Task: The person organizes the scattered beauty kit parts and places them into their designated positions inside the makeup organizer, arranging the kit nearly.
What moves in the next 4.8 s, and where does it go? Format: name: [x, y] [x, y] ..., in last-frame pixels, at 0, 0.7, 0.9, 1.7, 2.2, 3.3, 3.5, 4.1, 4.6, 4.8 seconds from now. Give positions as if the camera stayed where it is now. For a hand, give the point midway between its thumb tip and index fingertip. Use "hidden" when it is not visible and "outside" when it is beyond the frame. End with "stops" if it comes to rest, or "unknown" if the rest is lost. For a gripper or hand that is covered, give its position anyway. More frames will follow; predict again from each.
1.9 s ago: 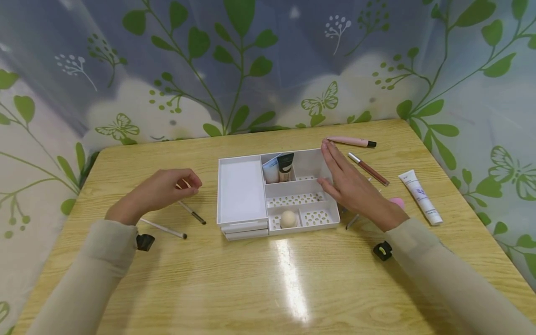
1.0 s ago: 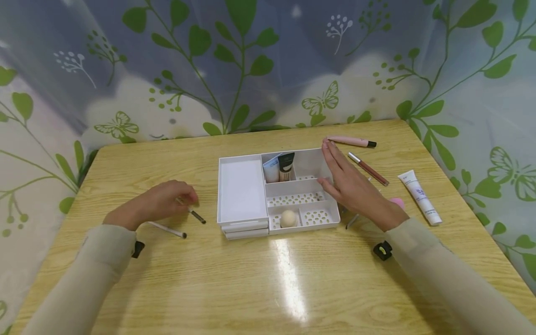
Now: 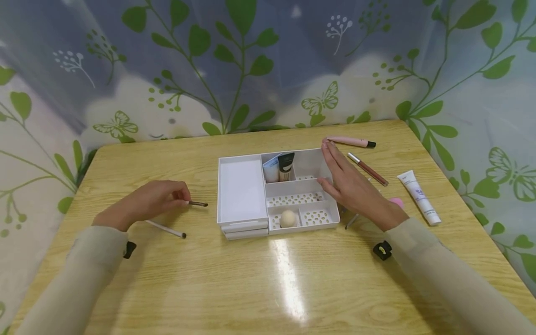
white makeup brush with dark metal ferrule: [183, 202] [181, 181] [185, 174] [226, 182] [239, 188] stops
left hand: [194, 202] [190, 183] [194, 178] [229, 185] [242, 190] [241, 193] [238, 192] [233, 191] [223, 191] [218, 192]

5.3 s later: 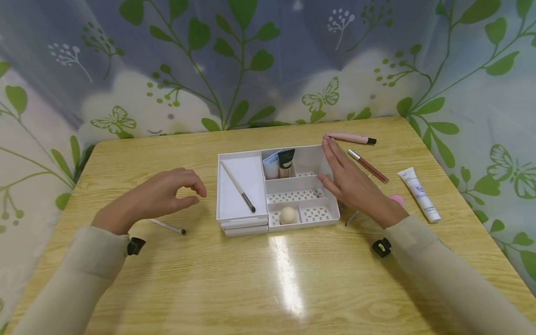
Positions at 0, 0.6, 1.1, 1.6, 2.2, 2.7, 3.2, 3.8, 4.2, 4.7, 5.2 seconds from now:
slim white makeup brush with round tip: [161, 223] [161, 223] [161, 223] [159, 224] [159, 226] [167, 216] [177, 194] [205, 176] [225, 176] [243, 181] [245, 184]
left hand: [205, 199] [195, 211] [185, 221] [175, 226] [172, 226] [180, 215] [189, 194] [211, 180] [229, 179] [245, 183] [249, 188]

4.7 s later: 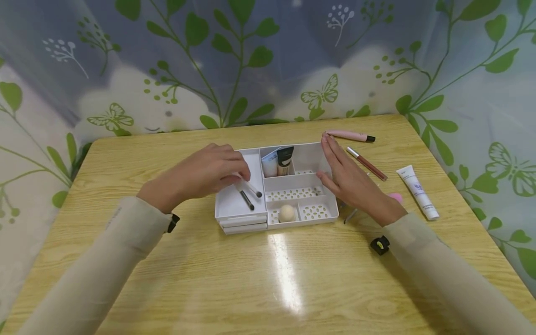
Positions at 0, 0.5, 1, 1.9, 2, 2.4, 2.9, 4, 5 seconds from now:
left hand: [244, 181] [248, 186] [246, 188] [231, 168] [228, 166] [223, 167] [224, 164] unknown

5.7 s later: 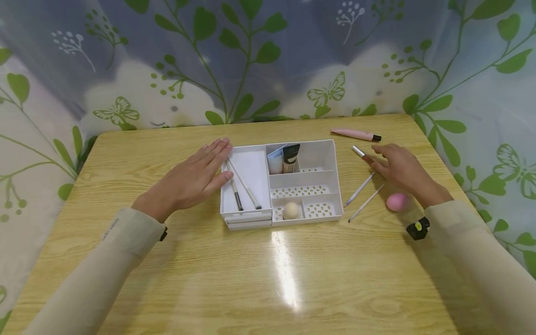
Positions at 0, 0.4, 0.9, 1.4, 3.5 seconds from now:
red lip gloss with silver cap: [371, 161] [371, 160] [373, 160] [371, 156] [325, 173]
right hand: [366, 156] [368, 163] [370, 164] [368, 160] [330, 176]

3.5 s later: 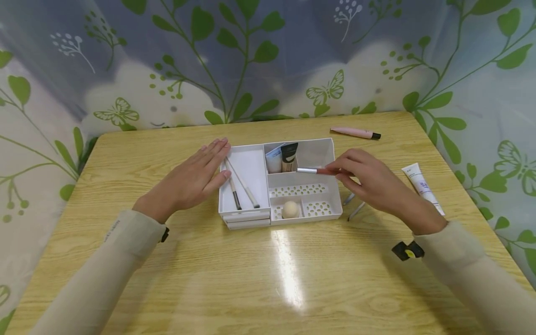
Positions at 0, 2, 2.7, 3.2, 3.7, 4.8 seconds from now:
red lip gloss with silver cap: [323, 171] [300, 190] stops
right hand: [329, 174] [306, 188] [305, 188] [307, 187] [310, 185] [336, 179]

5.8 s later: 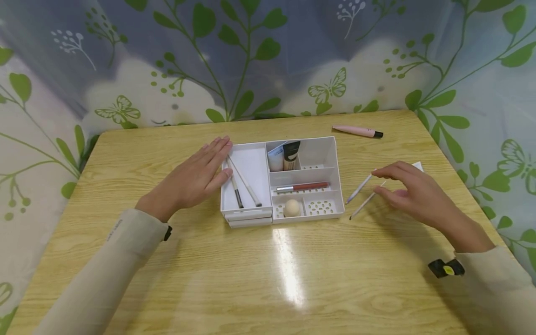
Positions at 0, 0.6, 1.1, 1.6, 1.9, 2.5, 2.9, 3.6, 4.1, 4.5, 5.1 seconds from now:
pink makeup sponge: [399, 198] [399, 198] [399, 198] [399, 198] [398, 197] [389, 194] [386, 192] [375, 190] [366, 190] [361, 189] [353, 190]
right hand: [368, 184] [384, 189] [388, 195] [389, 197] [389, 196] [380, 193] [377, 190] [366, 190] [358, 190] [353, 189] [346, 189]

